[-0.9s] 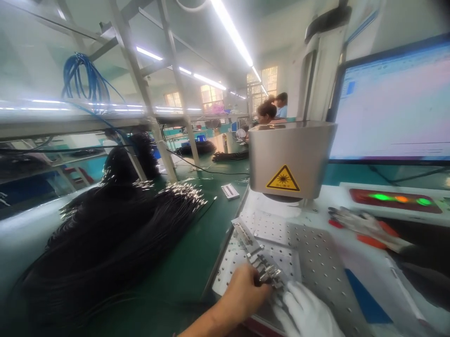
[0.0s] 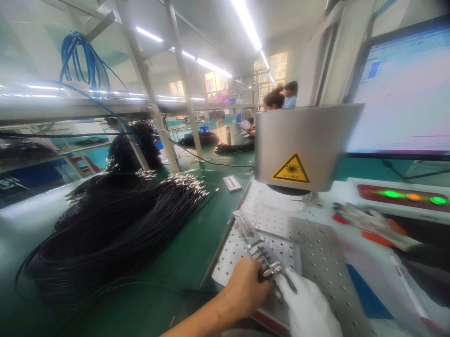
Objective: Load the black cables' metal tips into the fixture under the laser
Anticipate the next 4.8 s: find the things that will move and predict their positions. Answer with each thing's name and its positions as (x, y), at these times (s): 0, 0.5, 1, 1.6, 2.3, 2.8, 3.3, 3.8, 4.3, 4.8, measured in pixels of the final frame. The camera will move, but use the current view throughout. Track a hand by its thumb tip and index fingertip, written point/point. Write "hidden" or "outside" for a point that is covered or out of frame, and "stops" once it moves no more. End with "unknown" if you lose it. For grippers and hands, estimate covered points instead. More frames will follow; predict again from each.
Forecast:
bunch of black cables with metal tips: (268, 271) (266, 273) (261, 261) (260, 262) (261, 264) (256, 260) (259, 258) (259, 259) (255, 257) (255, 258)
left hand: (266, 287)/(259, 288) (263, 284)/(259, 289) (262, 271)/(254, 277) (260, 278)/(252, 278) (260, 281)/(252, 280) (251, 274)/(247, 276) (255, 270)/(247, 272) (255, 271)/(248, 273) (250, 269)/(248, 266) (246, 263)/(244, 264)
right hand: (296, 293)/(277, 279) (286, 274)/(282, 274) (291, 278)/(282, 276) (284, 275)/(275, 274) (286, 287)/(270, 274) (285, 281)/(267, 271) (279, 276)/(270, 271) (283, 284)/(263, 268) (285, 285)/(262, 268) (287, 286)/(263, 269)

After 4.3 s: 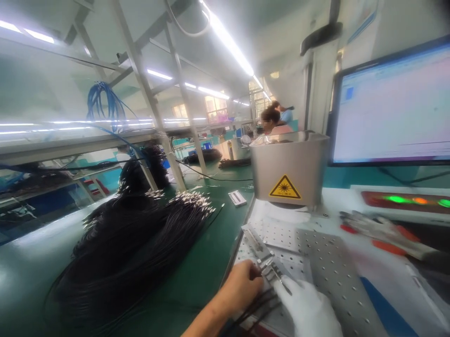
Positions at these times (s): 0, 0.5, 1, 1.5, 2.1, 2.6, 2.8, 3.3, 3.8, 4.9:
bunch of black cables with metal tips: (266, 273) (266, 274) (270, 275) (270, 279) (266, 276) (269, 277) (270, 278) (270, 277) (268, 280) (268, 285)
left hand: (262, 286)/(259, 283) (258, 279)/(256, 281) (262, 279)/(261, 285) (265, 283)/(261, 287) (260, 278)/(256, 279) (262, 279)/(260, 278) (264, 277)/(260, 278) (266, 282)/(265, 276) (263, 274)/(261, 271) (255, 280)/(259, 285)
right hand: (300, 304)/(275, 285) (302, 305)/(275, 286) (300, 300)/(275, 286) (301, 298)/(272, 279) (294, 299)/(269, 279) (295, 303)/(270, 281) (296, 306)/(270, 282) (297, 295)/(269, 280) (289, 288)/(267, 276) (287, 282)/(265, 272)

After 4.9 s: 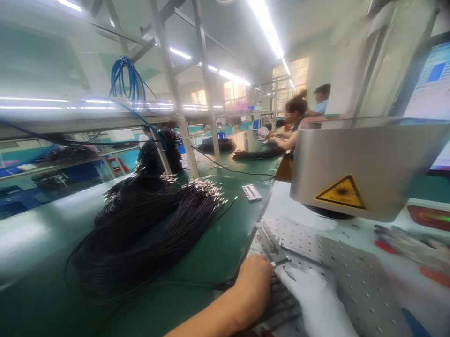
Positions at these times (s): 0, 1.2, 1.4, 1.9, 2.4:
bunch of black cables with metal tips: (277, 284) (293, 284) (291, 280) (287, 275) (283, 283)
left hand: (267, 280)/(271, 286) (298, 314)/(304, 304) (308, 334)/(314, 313) (305, 317)/(314, 313) (267, 224)/(264, 218)
right hand: (301, 287)/(277, 272) (330, 297)/(300, 266) (329, 297)/(300, 266) (326, 296)/(300, 268) (307, 310)/(313, 283)

